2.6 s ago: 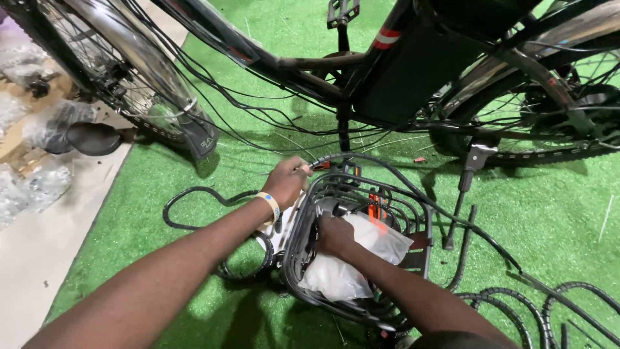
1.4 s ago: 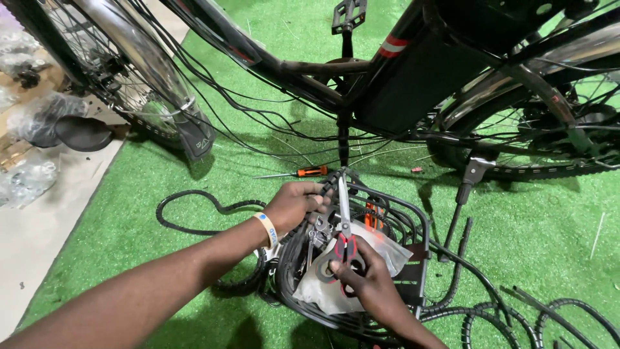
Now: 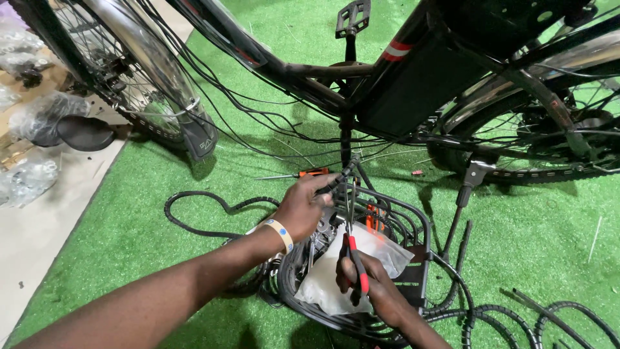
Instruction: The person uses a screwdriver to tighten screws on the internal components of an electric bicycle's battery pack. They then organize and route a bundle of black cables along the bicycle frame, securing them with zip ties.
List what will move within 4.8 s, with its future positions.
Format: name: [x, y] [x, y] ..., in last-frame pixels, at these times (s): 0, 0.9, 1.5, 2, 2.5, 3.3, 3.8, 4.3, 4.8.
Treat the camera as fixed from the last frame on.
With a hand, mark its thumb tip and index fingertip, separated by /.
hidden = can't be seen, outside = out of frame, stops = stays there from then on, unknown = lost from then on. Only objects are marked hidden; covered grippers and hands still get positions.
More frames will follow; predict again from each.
red and black scissors: [351, 238] [346, 232] [344, 237] [346, 238] [341, 251] [375, 233] [290, 248] [243, 255] [161, 328]
black spiral cable wrap piece: [431, 254] [435, 262] [441, 263] [442, 263] [441, 265] [442, 268] [437, 270] [429, 269] [284, 241]
long looped black spiral cable wrap: [199, 193] [199, 193] [205, 192] [209, 193] [205, 193] [197, 215] [126, 273] stops
left hand: [328, 197]/[337, 174] [336, 210]/[332, 204] [327, 211]/[321, 224] [332, 211]/[322, 226] [311, 189]/[311, 210] [200, 251]/[203, 255] [299, 214]/[304, 223] [242, 261]/[239, 255] [220, 284]/[207, 282]
right hand: [343, 264]/[342, 281] [339, 253]/[344, 270] [340, 262]/[345, 276] [341, 262]/[346, 277] [320, 276]/[347, 291] [357, 259]/[358, 262] [307, 250]/[303, 250] [339, 191]/[333, 174] [211, 150]/[226, 174]

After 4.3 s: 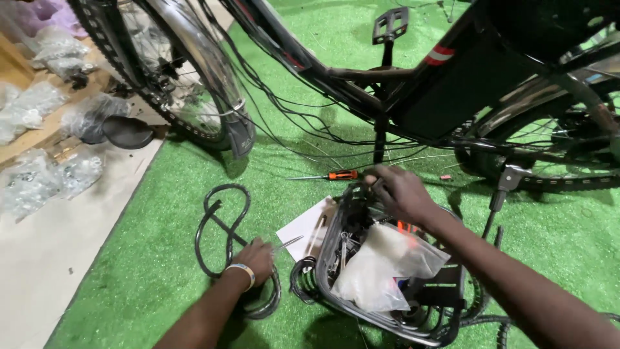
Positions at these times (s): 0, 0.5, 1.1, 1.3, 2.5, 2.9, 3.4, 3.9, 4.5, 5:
red and black scissors: [271, 252] [197, 317] hidden hidden hidden hidden hidden hidden hidden hidden
black spiral cable wrap piece: [465, 267] [330, 231] [343, 137] [368, 137] [341, 141] [342, 115] [331, 135] [367, 141] [314, 97] [301, 96]
bundle of black bicycle cables: [286, 112] [286, 112] [286, 112] [258, 89] [254, 38] [220, 37] [231, 56] [228, 46] [239, 35] [220, 25]
left hand: [271, 258]/[267, 252] [252, 277]/[239, 275] [261, 108]/[250, 113] [263, 111]/[252, 119] [268, 16]/[234, 28] [207, 24]/[235, 32] [243, 44]/[243, 42] [223, 30]/[240, 48] [244, 33]/[248, 16] [219, 25]/[224, 8]
right hand: [374, 190]/[368, 173] [266, 144]/[275, 168] [258, 65]/[266, 61] [283, 85]/[284, 92] [297, 71]/[302, 89] [281, 61]/[285, 78] [274, 90]/[276, 84] [311, 109]/[314, 112] [226, 14]/[238, 23] [222, 21]/[238, 47]

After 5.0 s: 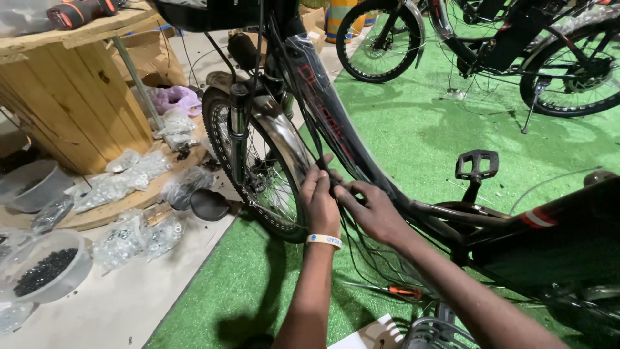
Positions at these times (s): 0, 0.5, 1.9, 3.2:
black spiral cable wrap piece: [397, 260] [412, 270] [406, 267] [399, 254]
bundle of black bicycle cables: [326, 174] [330, 183] [333, 179] [345, 164]
left hand: [324, 172]/[331, 158] [339, 173]/[339, 167] [331, 168]/[343, 171] [294, 171]/[297, 166]
right hand: [334, 184]/[340, 197] [351, 174]/[341, 184] [351, 173]/[360, 164] [338, 168]/[342, 164]

